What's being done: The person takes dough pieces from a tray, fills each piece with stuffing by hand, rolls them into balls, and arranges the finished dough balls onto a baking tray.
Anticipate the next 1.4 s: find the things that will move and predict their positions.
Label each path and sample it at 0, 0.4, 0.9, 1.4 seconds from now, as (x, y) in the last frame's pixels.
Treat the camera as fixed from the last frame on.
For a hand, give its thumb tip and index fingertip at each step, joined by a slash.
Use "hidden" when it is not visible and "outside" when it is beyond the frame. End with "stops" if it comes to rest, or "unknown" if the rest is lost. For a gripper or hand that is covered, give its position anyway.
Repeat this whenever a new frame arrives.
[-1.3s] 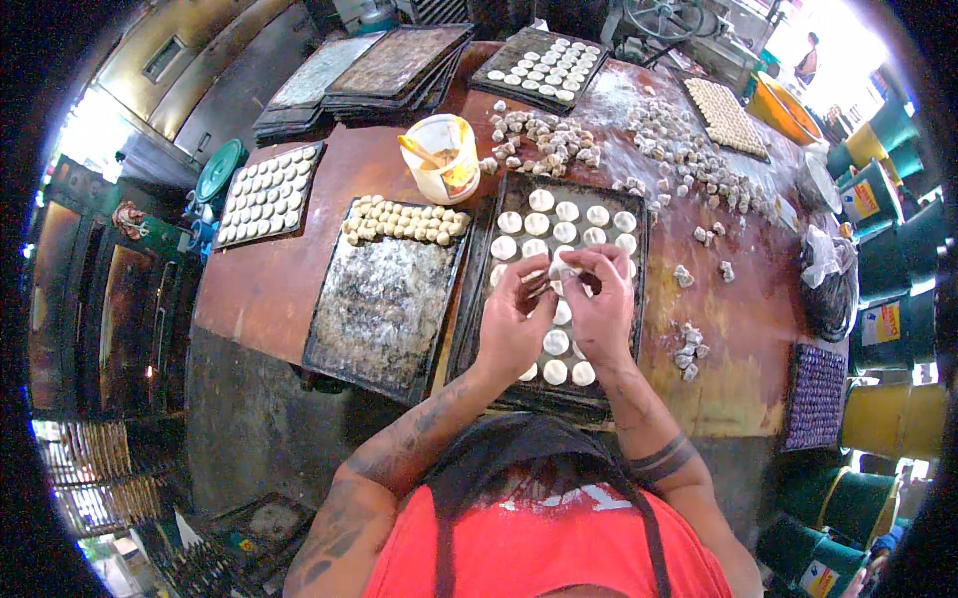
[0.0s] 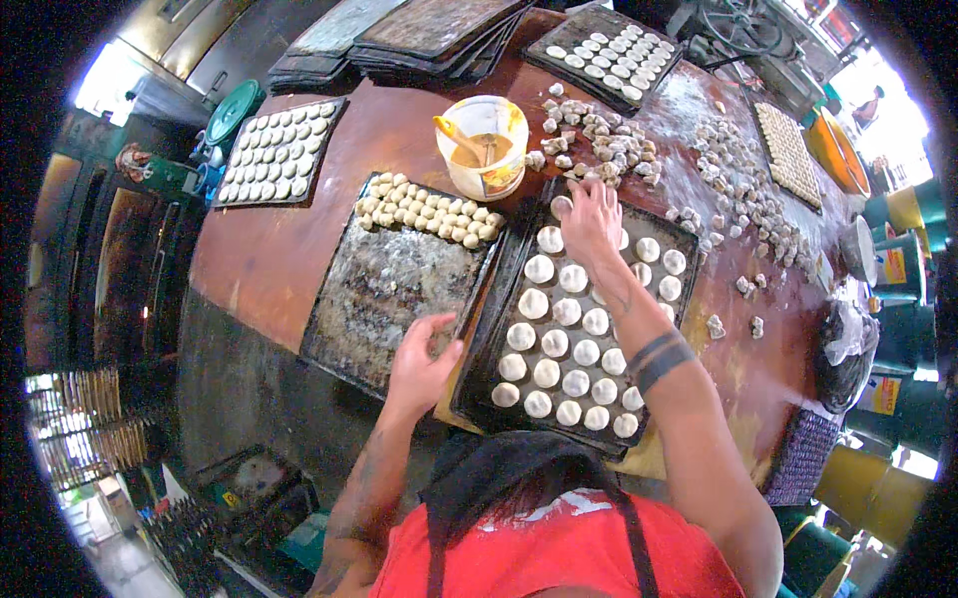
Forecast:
dark baking tray of filled dough rounds: (587, 321) (587, 321) (597, 309) (593, 247)
white filled dough ball: (561, 206) (567, 209) (566, 208) (558, 83)
left hand: (459, 343)/(451, 315) (488, 403)/(474, 378) (494, 382)/(484, 369) (467, 446)/(460, 375)
right hand: (555, 212)/(566, 189) (650, 266)/(654, 249) (671, 372)/(661, 372) (687, 365)/(691, 344)

